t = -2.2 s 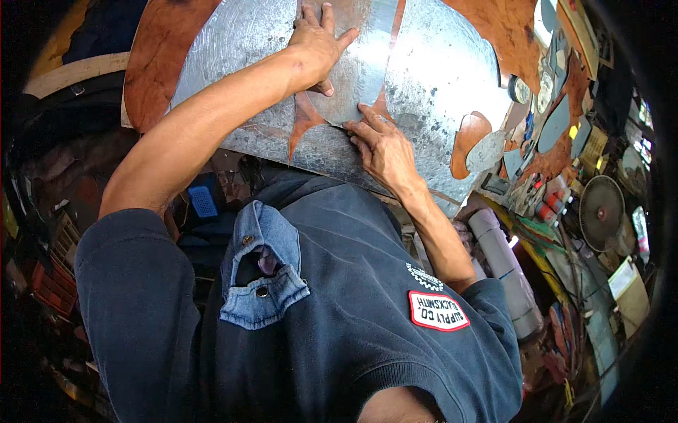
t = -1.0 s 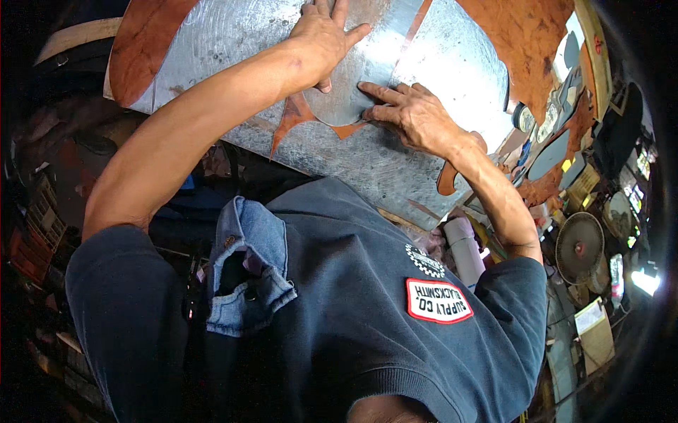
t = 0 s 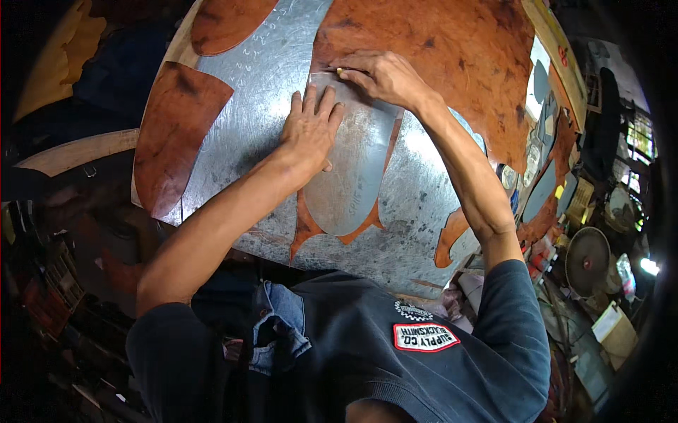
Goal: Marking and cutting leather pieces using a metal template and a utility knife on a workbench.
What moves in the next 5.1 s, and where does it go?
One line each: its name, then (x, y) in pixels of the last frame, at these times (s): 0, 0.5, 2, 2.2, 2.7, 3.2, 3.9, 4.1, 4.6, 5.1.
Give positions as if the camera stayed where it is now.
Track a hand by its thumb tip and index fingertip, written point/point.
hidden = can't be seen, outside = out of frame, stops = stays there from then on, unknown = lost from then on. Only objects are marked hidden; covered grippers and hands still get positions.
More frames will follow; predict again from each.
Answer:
utility knife: (337, 70) (331, 70) (411, 107) (429, 112) (402, 114) (401, 111) (396, 117) (391, 139) (379, 192) (370, 207)
left hand: (325, 162)/(337, 104) (326, 166)/(341, 102) (318, 165)/(338, 105) (338, 159)/(354, 101) (330, 148)/(355, 108) (348, 172)/(373, 117) (351, 172)/(378, 117) (349, 170)/(377, 116) (345, 174)/(372, 120) (348, 196)/(370, 131)
right hand: (349, 75)/(344, 64) (342, 75)/(335, 66) (421, 113)/(419, 102) (432, 118)/(430, 106) (403, 118)/(409, 108) (400, 118)/(406, 107) (397, 122)/(402, 112) (390, 146)/(395, 136) (378, 200)/(383, 189) (367, 214)/(375, 202)

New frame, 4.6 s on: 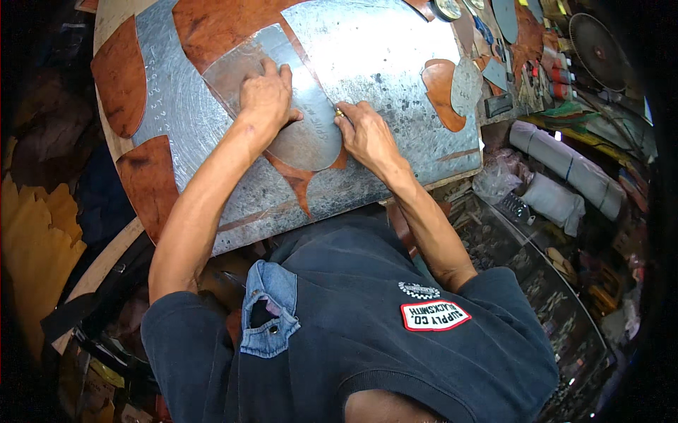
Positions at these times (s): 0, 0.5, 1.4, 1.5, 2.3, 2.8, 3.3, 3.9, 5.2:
utility knife: (339, 112) (344, 132) (313, 237) (340, 258) (359, 155) (359, 152) (365, 159) (372, 166) hidden
large rounded metal template: (292, 100) (292, 100) (292, 100) (292, 100) (292, 100) (292, 100) (277, 96) (293, 102) (299, 99)
forked leather scrap: (299, 180) (299, 180) (285, 226) (275, 248) hidden hidden hidden hidden hidden
rounded brown leather piece: hidden hidden hidden hidden (277, 100) (277, 100) (275, 98) (249, 142) (160, 195)
left hand: (300, 123)/(282, 62) (319, 138)/(287, 71) (322, 131)/(297, 72) (313, 144)/(297, 89) (291, 212)/(286, 199) (276, 167)/(283, 158) (266, 150)/(272, 141) (244, 166)/(247, 164) (172, 227)/(151, 228)
right hand: (343, 119)/(341, 107) (345, 140)/(345, 124) (319, 240)/(316, 228) (334, 239)/(329, 226) (361, 156)/(358, 134) (356, 156)/(338, 144) (350, 141)/(350, 139) (362, 125)/(362, 125) (379, 121)/(385, 118)

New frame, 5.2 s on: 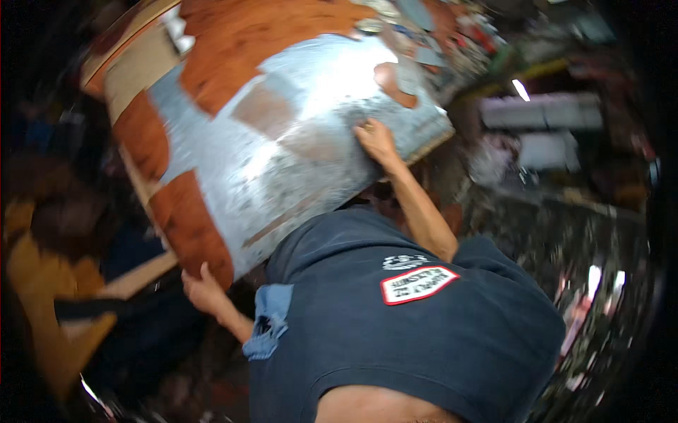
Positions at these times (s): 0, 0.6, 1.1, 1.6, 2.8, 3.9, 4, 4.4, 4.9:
rounded brown leather piece: (191, 227) (201, 220) (212, 215) (237, 148) (232, 169) (287, 128) (273, 137) (264, 154) (255, 162)
rounded brown leather piece: (182, 222) hidden hidden (241, 150) (234, 174) hidden hidden hidden hidden
left hand: (204, 264)/(184, 269) (191, 220)/(162, 230) (183, 212)/(162, 220) (227, 177)/(228, 154) (192, 221)/(188, 208) (266, 185)/(248, 173) (269, 187)/(251, 178) (273, 198)/(254, 191) (266, 203)/(247, 200)
right hand: (360, 127)/(365, 125) (400, 97)/(392, 83) (338, 125)/(335, 108) (274, 142)/(269, 102) (277, 146)/(259, 134) (331, 83)/(321, 66) (348, 79)/(344, 58) (366, 150)/(358, 144) (422, 72)/(425, 47)

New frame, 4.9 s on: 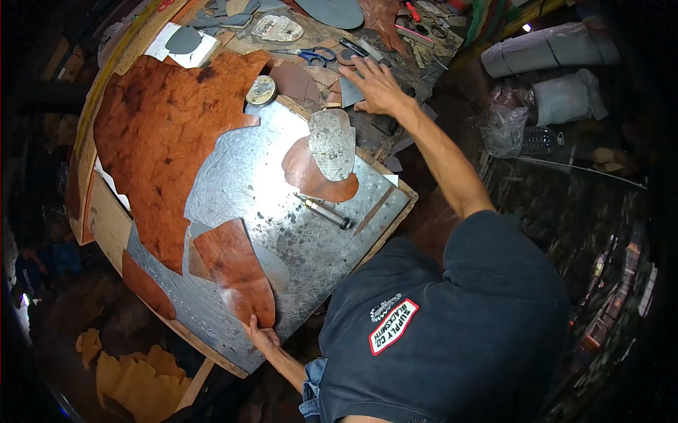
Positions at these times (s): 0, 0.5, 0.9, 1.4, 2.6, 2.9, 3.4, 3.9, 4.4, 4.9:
rounded brown leather piece: (236, 270) (236, 272) (233, 279) (232, 286) (232, 286) (232, 286) (232, 286) (232, 286) (237, 278) (233, 279)
small angular template with leather pieces: (353, 91) (343, 88) (350, 84) (231, 226) (247, 192) (243, 207) (305, 78) (303, 86) stops
small white marking stick: hidden hidden hidden (350, 89) (350, 89) (350, 89) (349, 83) (348, 80) (276, 145) (242, 306)
left hand: (253, 315)/(241, 308) (253, 316)/(242, 310) (245, 323)/(236, 321) (218, 221)/(202, 211) (226, 198)/(229, 187) (220, 209)/(234, 199) (237, 204)/(229, 197) (218, 270)/(213, 263) (281, 305)/(243, 315) (275, 308)/(245, 313)
right hand: (358, 100)/(344, 65) (347, 97)/(343, 65) (348, 84)/(343, 66) (243, 203)/(227, 205) (258, 186)/(240, 163) (252, 197)/(235, 195) (315, 72)/(320, 67) (347, 85)/(356, 79) (284, 137)/(279, 133) (248, 292)/(245, 289)

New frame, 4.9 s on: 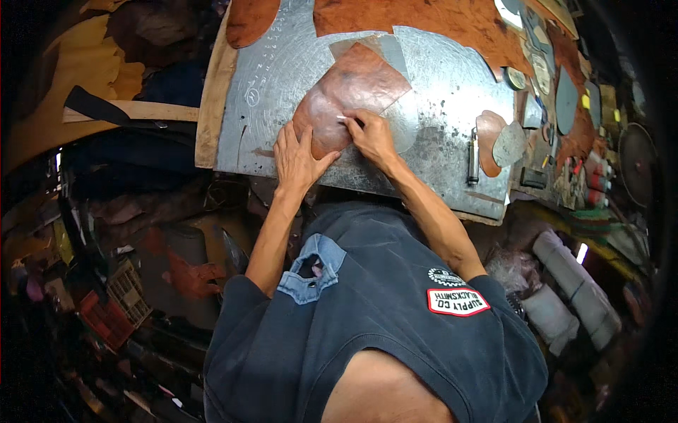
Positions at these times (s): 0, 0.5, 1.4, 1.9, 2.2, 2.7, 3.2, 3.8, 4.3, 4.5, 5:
pair of stacked brown leather pieces: (252, 18) (252, 18) (252, 18) (252, 18) (265, 8) (301, 6) (402, 144) (405, 144) (407, 141) (407, 141) (400, 145)
small white marking stick: (343, 117) (336, 128) (340, 130) (413, 129) (407, 145) (419, 143) (410, 164) (394, 163) (432, 171) (439, 170) (386, 162)
left hand: (334, 156)/(308, 126) (337, 159)/(326, 141) (300, 110)/(305, 110) (300, 96)/(305, 97) (257, 26)/(236, 21) (277, 13)/(281, 2) (368, 148)/(374, 125) (370, 148)/(374, 120) (389, 197)/(409, 156) (392, 188)/(407, 157) (369, 120)/(377, 122)
right hand: (349, 118)/(346, 114) (343, 126)/(344, 124) (344, 131)/(348, 129) (415, 132)/(415, 126) (412, 149)/(412, 144) (420, 148)/(420, 143) (413, 170)/(414, 164) (400, 164)/(401, 160) (437, 176)/(435, 170) (441, 175)/(441, 168) (388, 165)/(390, 162)

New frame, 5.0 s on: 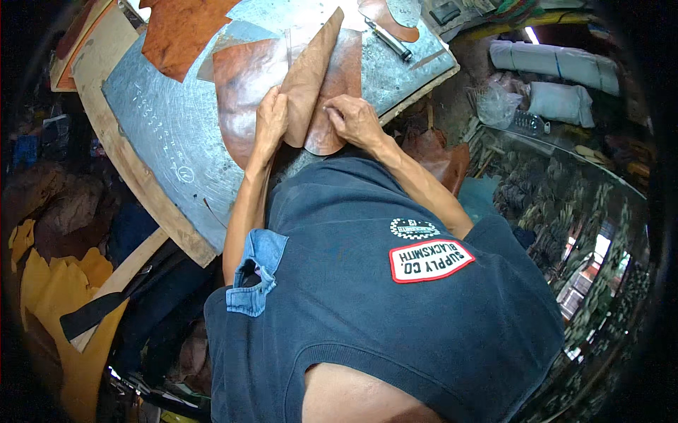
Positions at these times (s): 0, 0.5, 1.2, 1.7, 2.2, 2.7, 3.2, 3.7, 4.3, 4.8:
rounded brown leather piece: (249, 97) (249, 97) (255, 103) (259, 86) (259, 115) (227, 89) (256, 76) (244, 71) (233, 85) (233, 63)
pair of stacked brown leather pieces: (323, 87) (325, 82) (326, 85) (325, 82) (278, 70) (248, 67) (269, 79) (265, 74) (249, 82) (242, 67)
small white marking stick: (326, 109) (356, 79) (376, 93) hidden hidden hidden hidden hidden hidden hidden
left hand: (280, 94)/(288, 90) (301, 97)/(300, 90) (226, 96)/(211, 96) (234, 68)/(239, 59) (252, 44)/(262, 50) (225, 77)/(232, 55) (254, 90)/(266, 55) (254, 75)/(265, 31) (256, 70)/(263, 36) (196, 122)/(188, 115)
right hand: (331, 109)/(330, 106) (359, 81)/(352, 80) (380, 92)/(373, 89) (370, 86)/(370, 75) (295, 63)/(289, 70) (325, 59)/(330, 47) (301, 65)/(290, 36) (302, 57)/(296, 37) (310, 41)/(303, 27) (303, 42)/(300, 32)

